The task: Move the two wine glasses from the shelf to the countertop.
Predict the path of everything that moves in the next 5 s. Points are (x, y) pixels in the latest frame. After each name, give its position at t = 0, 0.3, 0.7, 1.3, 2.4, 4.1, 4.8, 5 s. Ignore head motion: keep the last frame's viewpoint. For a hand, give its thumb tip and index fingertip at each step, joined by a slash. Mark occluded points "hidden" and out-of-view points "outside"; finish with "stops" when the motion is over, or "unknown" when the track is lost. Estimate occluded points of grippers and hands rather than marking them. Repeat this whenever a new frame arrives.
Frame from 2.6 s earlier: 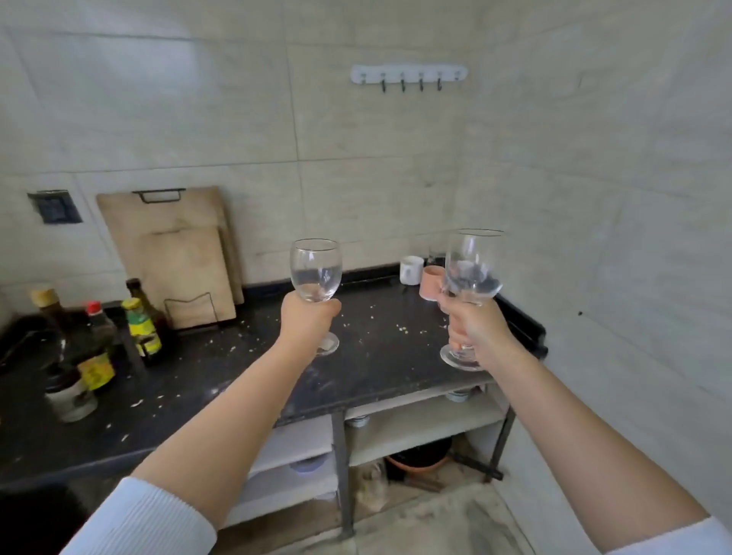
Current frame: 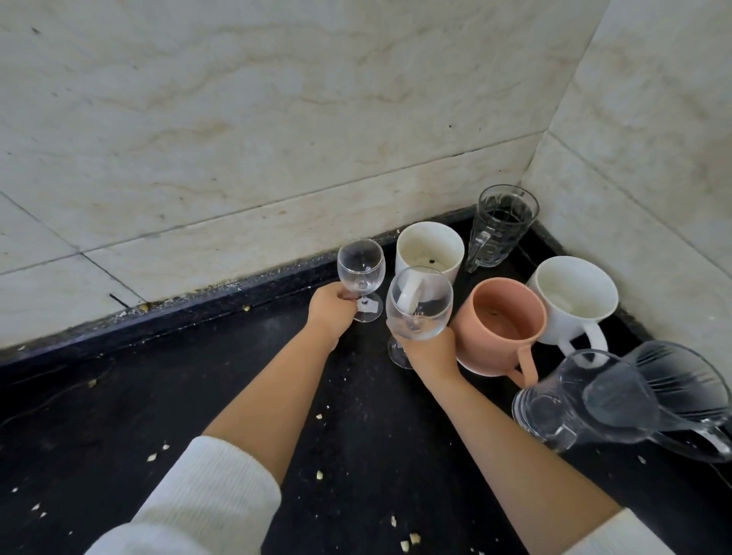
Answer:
left hand: (351, 308)/(365, 300) (318, 314)/(332, 311) (216, 415)/(231, 382) unknown
right hand: (387, 328)/(399, 325) (404, 344)/(410, 343) (331, 427)/(326, 385) unknown

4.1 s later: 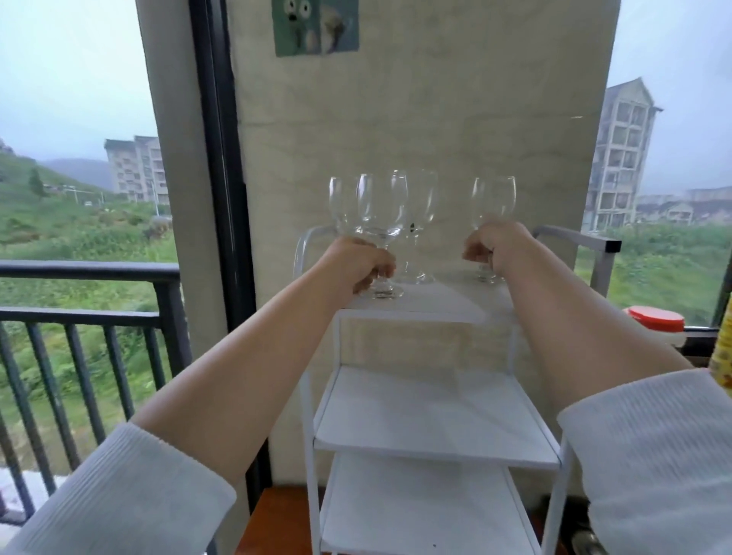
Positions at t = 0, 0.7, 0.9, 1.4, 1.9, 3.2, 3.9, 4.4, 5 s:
small clear wine glass: (382, 227) (593, 167) outside hidden hidden hidden hidden hidden hidden
clear wine glass: (493, 223) outside outside hidden hidden hidden hidden hidden hidden
left hand: (390, 269)/(385, 269) (589, 192)/(591, 220) outside unknown
right hand: (467, 249)/(460, 240) (689, 184)/(725, 175) outside unknown

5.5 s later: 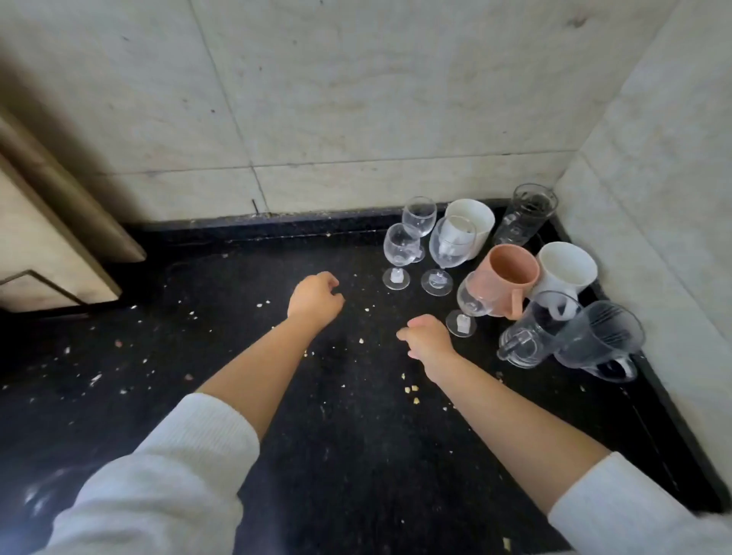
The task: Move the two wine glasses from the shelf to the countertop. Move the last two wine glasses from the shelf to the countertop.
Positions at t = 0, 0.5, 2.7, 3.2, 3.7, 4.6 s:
left hand: (335, 293)/(332, 280) outside unknown
right hand: (399, 337)/(405, 334) outside unknown

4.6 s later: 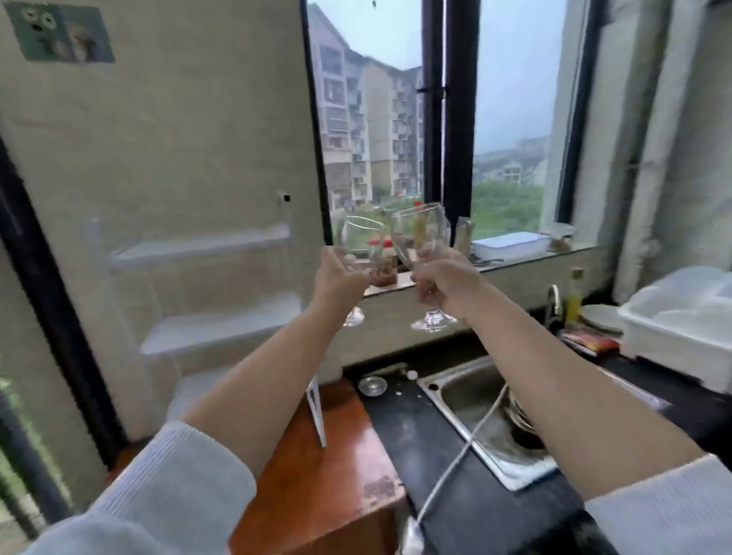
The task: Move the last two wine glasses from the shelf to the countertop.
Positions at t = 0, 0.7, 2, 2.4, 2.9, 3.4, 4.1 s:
small clear wine glass: (360, 263) outside outside outside outside outside outside
left hand: (361, 275)/(351, 252) outside unknown
right hand: (417, 287)/(415, 263) outside unknown

